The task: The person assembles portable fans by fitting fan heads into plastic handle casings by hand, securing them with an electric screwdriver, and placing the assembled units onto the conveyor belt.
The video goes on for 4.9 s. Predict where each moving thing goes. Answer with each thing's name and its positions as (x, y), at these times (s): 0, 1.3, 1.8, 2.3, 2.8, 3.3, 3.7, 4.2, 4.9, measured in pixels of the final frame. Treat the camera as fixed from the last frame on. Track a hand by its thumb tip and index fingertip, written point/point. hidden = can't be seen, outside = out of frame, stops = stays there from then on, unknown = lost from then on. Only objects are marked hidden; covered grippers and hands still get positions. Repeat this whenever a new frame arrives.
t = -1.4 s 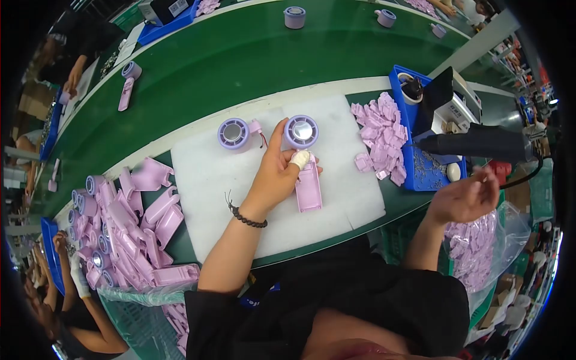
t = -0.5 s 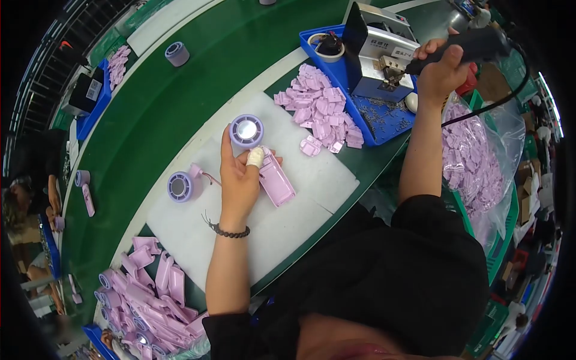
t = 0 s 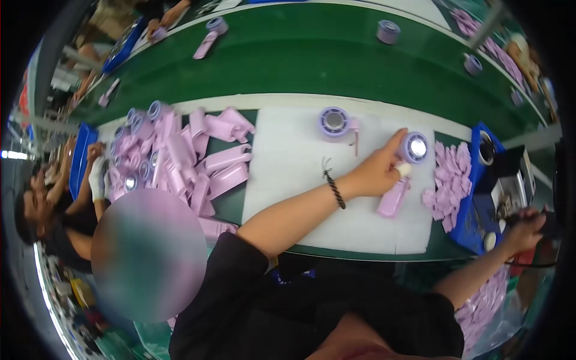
black electric screwdriver: (538, 223) (483, 196) (523, 233) stops
pink fan with purple head: (402, 173) (407, 169) (402, 139) (371, 26) (351, 28) stops
purple round fan head: (388, 31) (388, 31) (388, 31) (388, 31) (400, 50) (426, 109) (396, 202) (398, 195) (384, 163)
pink handle casing: (220, 128) (220, 128) (220, 128) (220, 128) (220, 128) (220, 128) (220, 128) (222, 135) (342, 187)
left hand: (393, 172)/(405, 132) (398, 165)/(401, 131) (399, 146)/(391, 104) (404, 167)/(415, 164) (402, 174)/(411, 175) (401, 190)/(412, 191) (309, 119)/(321, 124) (206, 134)/(224, 112) (318, 196)/(335, 183)
right hand: (542, 218)/(542, 202) (464, 228)/(454, 155) (404, 178)/(403, 170) (390, 36)/(396, 40) (331, 32)/(341, 20) (404, 126)/(450, 86) (399, 216)/(400, 188) (387, 212)/(400, 176) (358, 176)/(396, 134)

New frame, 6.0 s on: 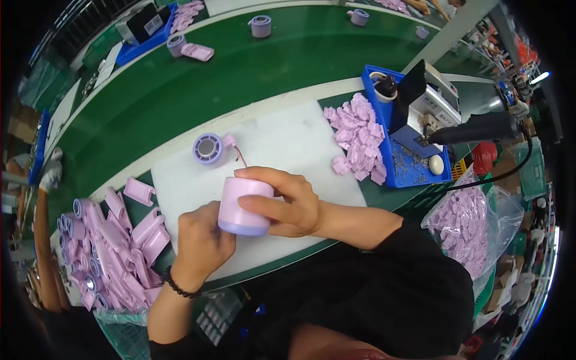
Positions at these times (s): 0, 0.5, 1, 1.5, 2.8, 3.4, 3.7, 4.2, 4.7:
black electric screwdriver: (475, 130) (475, 130) (475, 130) (475, 130) (475, 130) (475, 130) (476, 120) (490, 118) (492, 112)
purple round fan head: (246, 206) (255, 181) (249, 167) (251, 165) (233, 181) (236, 184) (231, 184) (231, 186) (235, 187)
pink handle casing: hidden (243, 215) (244, 216) (244, 212) (245, 233) (251, 231) (249, 230) (247, 232) (246, 235)
left hand: (228, 225)/(228, 214) (220, 218)/(219, 212) (235, 208)/(239, 184) (230, 212)/(239, 184) (235, 204)/(222, 168) (245, 208)/(227, 165) (241, 211)/(226, 169) (238, 211)/(224, 170) (241, 212)/(229, 169)
right hand: (247, 220)/(241, 204) (248, 207)/(255, 156) (257, 191)/(263, 145) (355, 168)/(344, 150) (251, 203)/(228, 179) (460, 136)/(487, 136) (463, 115)/(469, 102) (483, 104)/(481, 99) (476, 93)/(476, 97)

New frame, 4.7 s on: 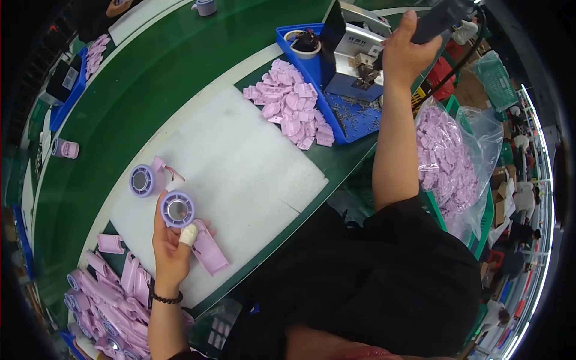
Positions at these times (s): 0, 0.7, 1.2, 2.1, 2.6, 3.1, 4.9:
black electric screwdriver: (430, 25) (416, 51) (208, 254) (235, 222) (217, 253) (354, 123) (408, 97)
purple round fan head: (177, 209) (181, 205) (211, 181) (215, 178) (213, 175) (201, 192) hidden
pink handle casing: (208, 249) (212, 247) (242, 237) (244, 238) (248, 241) (233, 237) (77, 177)
left hand: (193, 229)/(168, 192) (189, 231)/(167, 193) (202, 224)/(180, 192) (204, 224)/(184, 197) (202, 232)/(182, 200) (204, 226)/(179, 192) unknown
right hand: (405, 12)/(408, 18) (436, 53)/(406, 27) (298, 285)/(184, 224) (287, 261)/(187, 209) (241, 288)/(165, 245) (364, 159)/(329, 85) unknown

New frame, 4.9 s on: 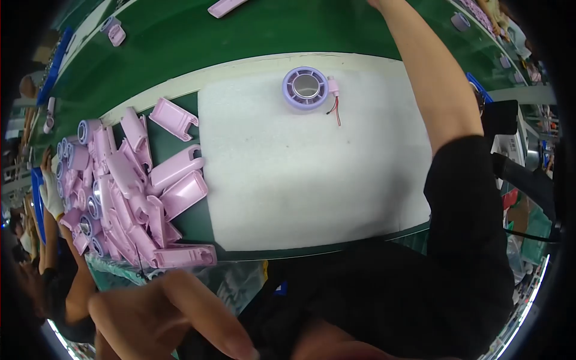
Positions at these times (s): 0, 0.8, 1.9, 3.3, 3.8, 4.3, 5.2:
purple round fan head: hidden (407, 169) (417, 189) (417, 243) (411, 169) (378, 145) (368, 148)
pink handle casing: (174, 119) (173, 114) (348, 178) (330, 165) (317, 191) (321, 177) (329, 172)

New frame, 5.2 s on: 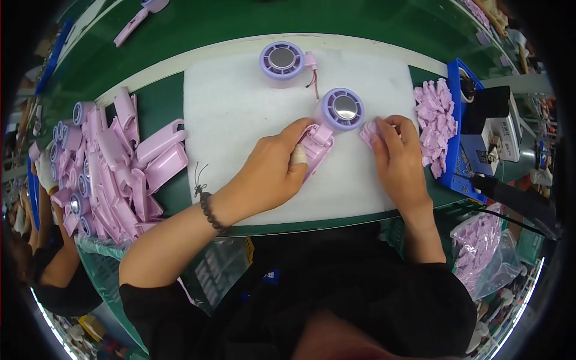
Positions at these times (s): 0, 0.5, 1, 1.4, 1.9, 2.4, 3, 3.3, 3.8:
black electric screwdriver: (520, 203) (520, 203) (520, 203) (520, 203) (534, 195) (543, 190) (521, 186) (453, 192) (431, 174)
purple round fan head: (341, 109) (342, 109) (332, 101) (290, 113) (287, 110) (287, 108) (294, 110) (314, 107) (322, 107)
pink handle casing: (313, 151) (314, 152) (305, 167) (293, 180) (292, 176) (288, 174) (294, 176) (304, 178) (310, 180)
small pink cover piece: (370, 134) (320, 139) (310, 134) hidden hidden hidden hidden hidden hidden
left hand: (296, 160)/(305, 129) (297, 163)/(306, 120) (294, 159)/(299, 113) (303, 146)/(302, 90) (303, 144)/(301, 98) (305, 143)/(309, 104) (304, 144)/(304, 98) (301, 145)/(302, 98) (296, 143)/(294, 99)
right hand: (380, 137)/(379, 120) (338, 160)/(333, 142) (330, 143)/(311, 123) (398, 172)/(410, 151) (533, 203)/(540, 155) (548, 190)/(549, 174) (532, 199)/(530, 152) (478, 266)/(487, 162) (437, 262)/(401, 136)

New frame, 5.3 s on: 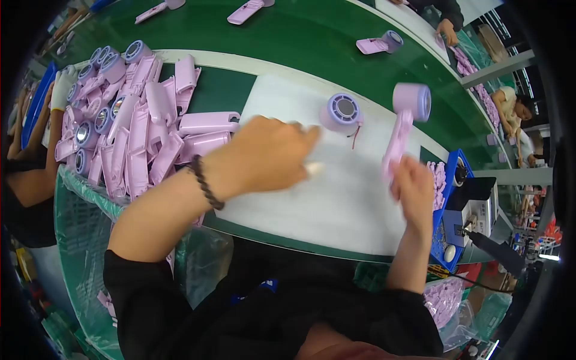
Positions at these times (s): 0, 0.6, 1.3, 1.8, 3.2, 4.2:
purple round fan head: (411, 101) (426, 61) (433, 65) stops
pink handle casing: (397, 147) (404, 63) (417, 64) stops
purple round fan head: (341, 112) (341, 112) (388, 137) (385, 116) (370, 128) (355, 163)
pink handle casing: hidden hidden (332, 134) (327, 155) (335, 158) hidden
left hand: (300, 162)/(305, 130) (204, 147)/(215, 123) (295, 170)/(331, 157) (297, 142)/(324, 128) (323, 156)/(335, 140) (318, 165)/(330, 155)
right hand: (392, 164)/(388, 169) (407, 75)/(414, 66) (392, 136)/(382, 119) (392, 130)/(394, 108) (359, 150)/(401, 118) (364, 171)/(397, 169)

